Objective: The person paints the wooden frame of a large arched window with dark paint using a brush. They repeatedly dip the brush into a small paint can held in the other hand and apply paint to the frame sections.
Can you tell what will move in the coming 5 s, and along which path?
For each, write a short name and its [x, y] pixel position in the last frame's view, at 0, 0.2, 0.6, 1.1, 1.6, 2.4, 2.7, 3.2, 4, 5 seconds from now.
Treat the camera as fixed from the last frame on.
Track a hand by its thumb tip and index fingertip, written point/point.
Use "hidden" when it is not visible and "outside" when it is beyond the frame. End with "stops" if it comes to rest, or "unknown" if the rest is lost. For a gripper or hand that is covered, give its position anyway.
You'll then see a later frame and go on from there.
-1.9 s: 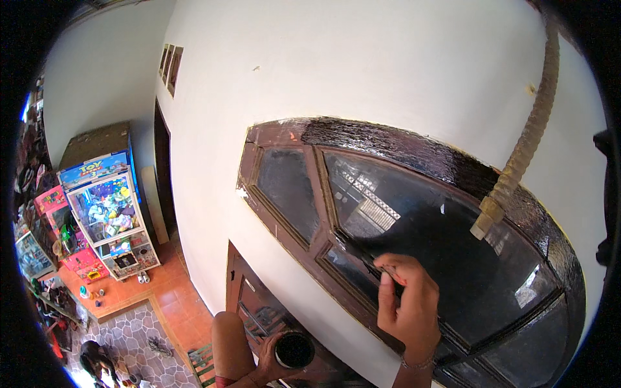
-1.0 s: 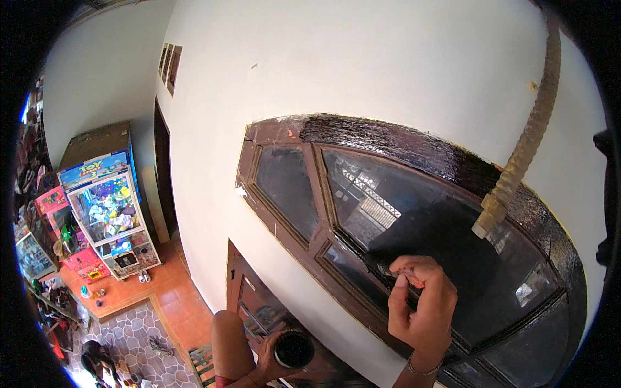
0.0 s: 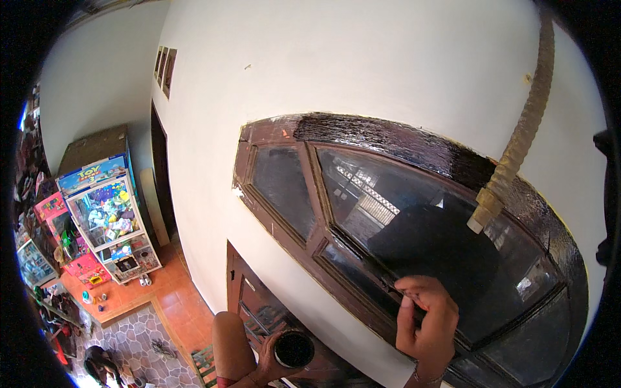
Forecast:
paintbrush: [393, 287] [423, 313] [428, 385] outside outside outside outside outside outside [371, 364]
small can of dark paint: [293, 350] [291, 350] [302, 365] [347, 384] outside [371, 386] [367, 382] [363, 382] [360, 375] [327, 347]
left hand: [303, 365]/[280, 333] [302, 364]/[284, 333] [308, 383]/[295, 345] outside/[339, 363] outside/[363, 368] outside/[369, 364] outside/[366, 362] outside/[360, 358] outside/[353, 353] [336, 365]/[310, 326]
right hand: [403, 297]/[408, 291] [428, 325]/[436, 321] outside outside outside outside outside outside outside [376, 387]/[377, 380]

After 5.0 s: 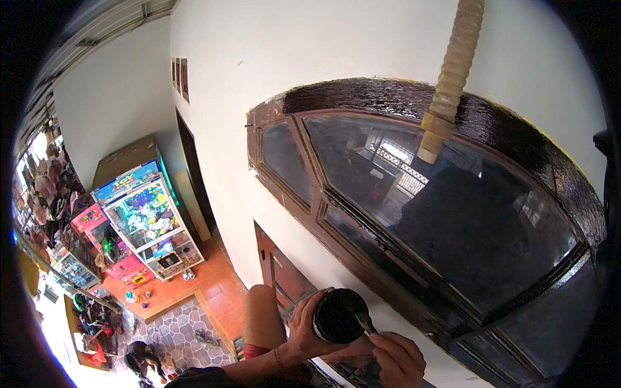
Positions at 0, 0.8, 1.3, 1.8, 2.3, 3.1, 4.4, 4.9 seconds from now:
paintbrush: [371, 332] [364, 265] [324, 140] [313, 135] [312, 133] [312, 144] [329, 175] [335, 185]
small can of dark paint: [340, 316] [305, 293] [306, 301] stops
left hand: [349, 337]/[322, 293] [322, 307]/[290, 274] [318, 315]/[290, 286] stops
right hand: [376, 358]/[375, 350] [371, 289]/[394, 280] [334, 155]/[337, 147] [318, 152]/[316, 135] [321, 148]/[318, 140] [322, 160]/[317, 143] [342, 175]/[337, 168] [348, 184]/[343, 176]

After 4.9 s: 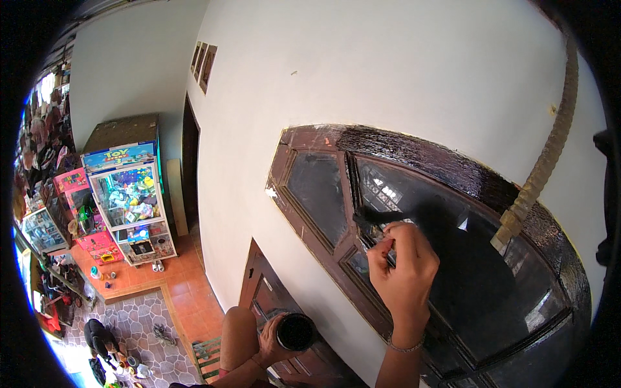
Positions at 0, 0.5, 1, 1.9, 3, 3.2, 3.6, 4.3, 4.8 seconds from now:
paintbrush: [378, 237] [380, 253] [382, 251] [374, 244] [376, 231] [379, 250] [362, 179] [373, 201] [369, 194]
right hand: [389, 238]/[391, 231] [384, 260]/[386, 254] [385, 264]/[388, 257] [386, 261]/[385, 256] [379, 258]/[384, 249] [384, 253]/[384, 247] [365, 200]/[368, 188] [385, 230]/[386, 212] [369, 222]/[383, 203]

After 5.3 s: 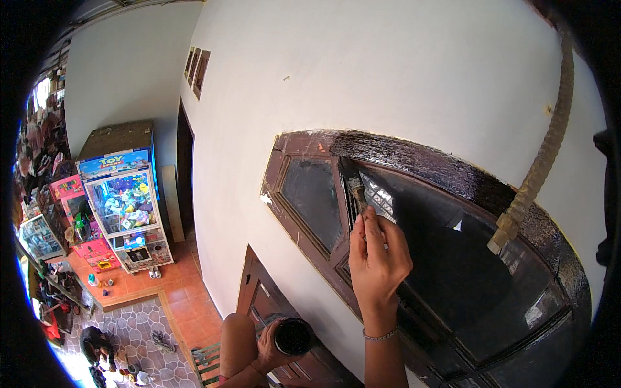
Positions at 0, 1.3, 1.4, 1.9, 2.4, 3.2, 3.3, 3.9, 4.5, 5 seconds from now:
paintbrush: [360, 197] [359, 206] [351, 201] [359, 197] [377, 202] [362, 201] [347, 197] [378, 201] [395, 216] [387, 214]
right hand: [361, 220]/[369, 205] [356, 220]/[359, 239] [348, 214]/[351, 232] [358, 212]/[358, 229] [369, 213]/[368, 230] [355, 211]/[356, 225] [344, 211]/[348, 227] [371, 212]/[372, 229] [389, 231]/[388, 252] [382, 232]/[382, 252]

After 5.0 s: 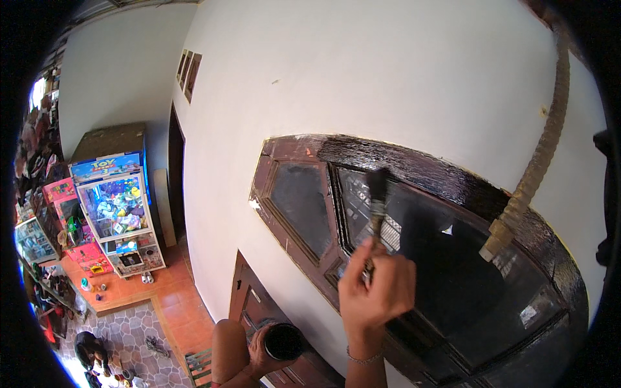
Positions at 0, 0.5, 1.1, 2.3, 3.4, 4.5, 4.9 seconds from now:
paintbrush: [376, 220] [367, 213] [397, 222] [380, 249] [351, 211] [390, 229] [343, 350]
right hand: [371, 239]/[371, 259] [366, 228]/[367, 249] [392, 235]/[389, 257] [350, 272]/[357, 268] [327, 230]/[340, 226] [371, 260]/[380, 252] [335, 372]/[345, 366]

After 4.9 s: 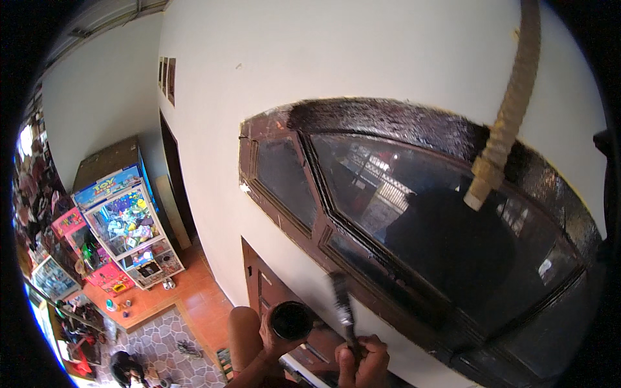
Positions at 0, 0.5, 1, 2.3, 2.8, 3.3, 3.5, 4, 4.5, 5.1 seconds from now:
paintbrush: [347, 323] [350, 369] [348, 370] [377, 387] [372, 387] [375, 383] [375, 384] [350, 375] [358, 375] [363, 364]
small can of dark paint: [290, 321] [309, 349] [323, 363] [315, 356] [327, 355] [325, 346] [325, 344] [318, 343] [323, 348] [334, 341]
left hand: [309, 334]/[277, 307] [316, 368]/[294, 327] [324, 373]/[313, 335] [324, 373]/[309, 333] [339, 379]/[323, 335] [336, 369]/[319, 327] [336, 369]/[321, 327] [333, 371]/[319, 326] [334, 372]/[311, 329] [347, 360]/[315, 318]
right hand: [341, 347]/[351, 340] [358, 386]/[366, 381] [353, 379]/[355, 370] outside/[385, 387] outside/[378, 386] outside/[375, 386] [368, 387]/[376, 385] [341, 387]/[351, 374] outside/[365, 385] [378, 380]/[379, 377]

